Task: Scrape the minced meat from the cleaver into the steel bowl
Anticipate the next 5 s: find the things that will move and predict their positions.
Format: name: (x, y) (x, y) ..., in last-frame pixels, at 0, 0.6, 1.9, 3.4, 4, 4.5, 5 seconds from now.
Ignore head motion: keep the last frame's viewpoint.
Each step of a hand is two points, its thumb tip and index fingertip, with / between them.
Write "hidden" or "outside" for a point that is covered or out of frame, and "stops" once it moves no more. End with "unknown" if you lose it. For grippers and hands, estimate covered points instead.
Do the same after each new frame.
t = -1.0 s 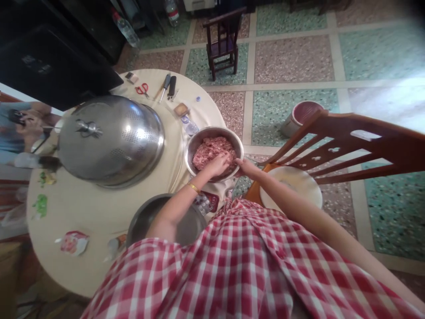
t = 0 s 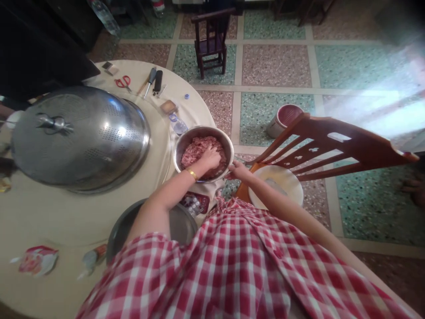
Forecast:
steel cleaver with black handle: (276, 186) (276, 186) (276, 186) (276, 186) (277, 190) (280, 195) (267, 191)
left hand: (219, 161)/(218, 163) (218, 171)/(219, 171) (208, 148)/(208, 147) (260, 168)/(259, 164) (270, 186)/(269, 183) (262, 185)/(258, 183) (260, 183)/(257, 181)
right hand: (228, 167)/(226, 165) (228, 168)/(227, 166) (228, 168)/(225, 165) (273, 202)/(270, 200) (288, 208)/(285, 203) (282, 213)/(281, 214) (268, 207)/(268, 208)

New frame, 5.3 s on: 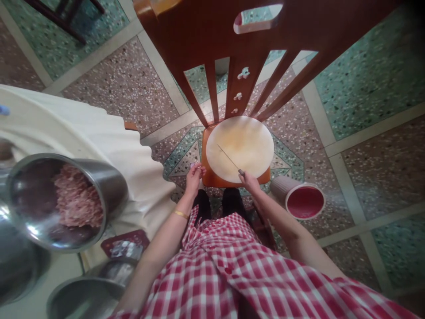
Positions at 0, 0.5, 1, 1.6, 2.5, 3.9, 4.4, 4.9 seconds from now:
steel cleaver with black handle: (231, 160) (232, 160) (232, 161) (233, 163) (231, 159) (201, 164) (48, 223) (37, 232)
left hand: (201, 168)/(201, 165) (202, 167)/(201, 165) (201, 167)/(200, 164) (200, 165)/(199, 163) (202, 165)/(202, 162) (195, 173)/(179, 158) (50, 232)/(20, 225) (64, 217)/(48, 202)
right hand: (239, 176)/(241, 177) (238, 177)/(241, 177) (240, 177)/(243, 178) (243, 178)/(245, 179) (241, 175)/(244, 176) (213, 193)/(220, 198) (94, 250)/(101, 250) (75, 268)/(86, 263)

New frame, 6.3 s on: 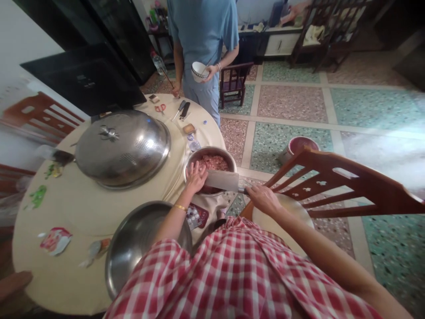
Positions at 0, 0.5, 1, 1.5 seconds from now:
steel cleaver with black handle: (226, 182) (232, 185) (279, 191) (287, 224)
left hand: (206, 173)/(205, 166) (205, 169)/(203, 163) (207, 168)/(204, 161) (260, 206)/(258, 201)
right hand: (252, 194)/(248, 192) (259, 204)/(256, 199) (284, 221)/(287, 215) (290, 246)/(288, 242)

